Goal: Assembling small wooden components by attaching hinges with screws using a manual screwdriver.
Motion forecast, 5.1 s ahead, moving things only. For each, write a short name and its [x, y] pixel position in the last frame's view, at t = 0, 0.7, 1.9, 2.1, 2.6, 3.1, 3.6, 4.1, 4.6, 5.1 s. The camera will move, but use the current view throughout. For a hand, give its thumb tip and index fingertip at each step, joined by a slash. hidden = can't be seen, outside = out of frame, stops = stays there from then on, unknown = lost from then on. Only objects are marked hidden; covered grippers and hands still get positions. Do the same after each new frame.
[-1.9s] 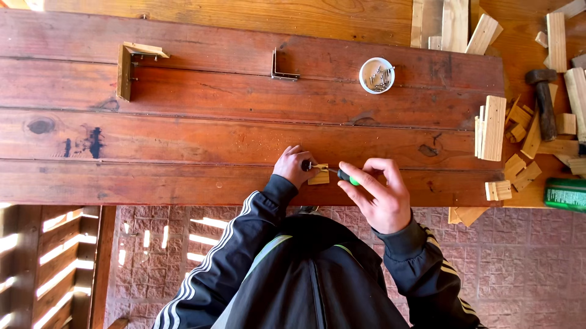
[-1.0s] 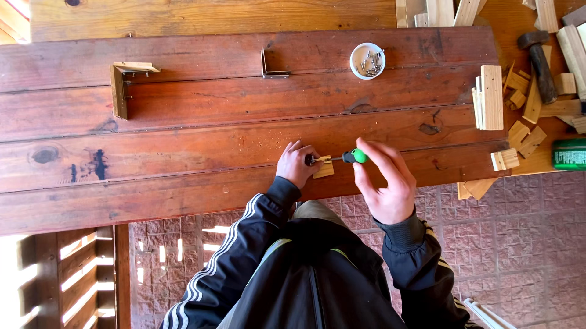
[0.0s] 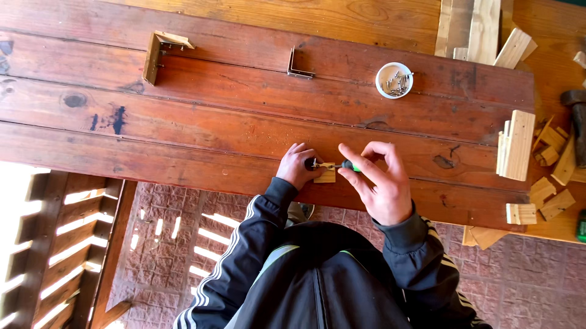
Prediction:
green and black screwdriver: [344, 165] [379, 114] [347, 110] [342, 116] [338, 93] [345, 122] [366, 111] [372, 124] [379, 130] [390, 139]
right hand: [343, 167]/[341, 147] [362, 171]/[353, 158] [351, 174]/[352, 154] [347, 170]/[358, 137] [343, 171]/[343, 147] [347, 164]/[351, 137] [359, 163]/[346, 146] [359, 159]/[379, 130] [382, 160]/[376, 139] [387, 170]/[400, 140]

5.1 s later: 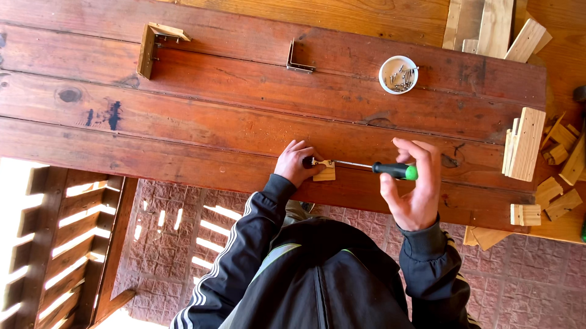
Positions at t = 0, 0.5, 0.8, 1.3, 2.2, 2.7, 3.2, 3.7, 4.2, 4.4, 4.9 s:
green and black screwdriver: [376, 167] [395, 151] [383, 156] [368, 138] [368, 138] [368, 138] [408, 152] [349, 172] [337, 168] [332, 173] [340, 171]
right hand: [386, 173]/[400, 142] [417, 154]/[425, 148] [388, 169]/[397, 160] [331, 163]/[338, 160] [402, 92]/[415, 73] [391, 173]/[406, 150] [423, 161]/[437, 150] [384, 159]/[396, 135] [366, 163]/[376, 144] [358, 175]/[370, 157] [365, 186]/[370, 158]

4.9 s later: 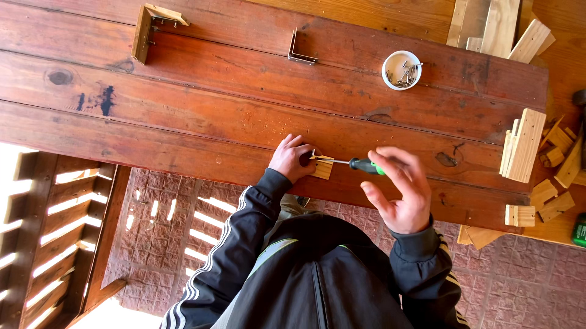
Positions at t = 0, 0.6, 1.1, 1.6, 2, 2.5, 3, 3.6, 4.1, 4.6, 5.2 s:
green and black screwdriver: [353, 164] [366, 161] [358, 160] [357, 158] [343, 163] [348, 160] [341, 161] [345, 158] [352, 172] [346, 177] [345, 172]
right hand: [366, 182]/[372, 153] [357, 172]/[364, 144] [360, 170]/[376, 139] [376, 166]/[369, 142] [343, 170]/[347, 150] [345, 171]/[371, 133] [346, 168]/[371, 155] [361, 164]/[385, 137] [364, 162]/[378, 135] [351, 170]/[365, 142] [350, 171]/[368, 139]

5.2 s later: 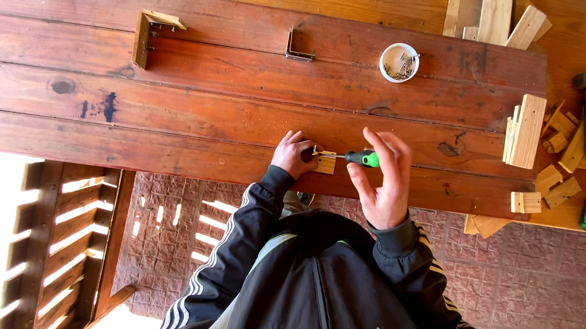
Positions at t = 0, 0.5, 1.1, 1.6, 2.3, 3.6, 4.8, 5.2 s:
green and black screwdriver: [349, 156] [354, 153] [353, 156] [350, 161] [389, 158] [374, 155] [352, 154] [377, 149]
right hand: [353, 165]/[370, 132] [355, 167]/[390, 123] [358, 173]/[371, 130] [360, 164]/[371, 131] [402, 147]/[409, 143] [382, 154]/[407, 141] [359, 159]/[365, 131] [396, 153]/[404, 132]

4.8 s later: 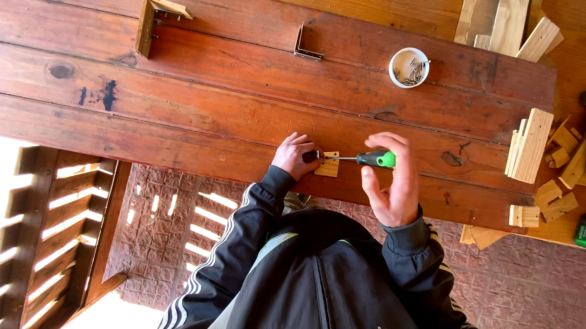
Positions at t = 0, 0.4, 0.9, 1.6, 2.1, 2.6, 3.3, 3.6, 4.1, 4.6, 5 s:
green and black screwdriver: [360, 159] [384, 155] [373, 160] [363, 156] [347, 148] [348, 148] [399, 146] [405, 151] [385, 158] stops
right hand: [367, 165]/[375, 137] [404, 160]/[414, 139] [392, 167]/[394, 149] [377, 162]/[378, 139] [352, 153]/[358, 119] [364, 150]/[364, 119] [424, 149]/[435, 126] [422, 162]/[429, 155] [387, 167]/[394, 153] [331, 159]/[326, 131] [323, 159]/[324, 143]

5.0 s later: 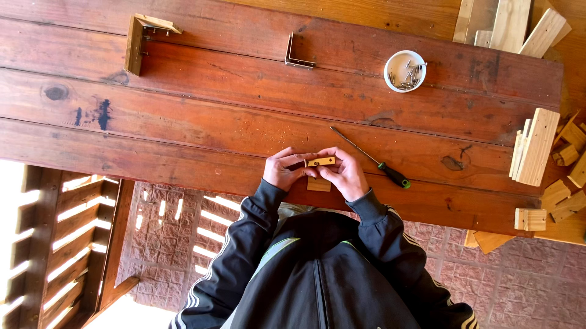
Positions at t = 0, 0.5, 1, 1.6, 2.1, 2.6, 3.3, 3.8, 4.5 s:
small wooden block with holes: [320, 173] [321, 176] [321, 174] [323, 178] [441, 149] [541, 144] [540, 117] stops
metal L-shaped bracket: [301, 164] [305, 162] [301, 161] [306, 158] [302, 158] [308, 160] [284, 132] [269, 80] [288, 70]
left hand: [317, 173]/[314, 155] [317, 173]/[316, 156] [315, 170]/[314, 151] [309, 155]/[307, 143] [304, 150]/[305, 143] [309, 155]/[312, 150] [291, 136]/[285, 135] [273, 82]/[267, 87] [290, 79]/[289, 67]
right hand: [317, 169]/[318, 153] [315, 167]/[315, 163] [401, 92]/[402, 87] [327, 196]/[327, 163] [430, 161]/[455, 154] [529, 143]/[556, 148] [307, 157]/[305, 149] [286, 104]/[283, 98] [304, 76]/[305, 73]

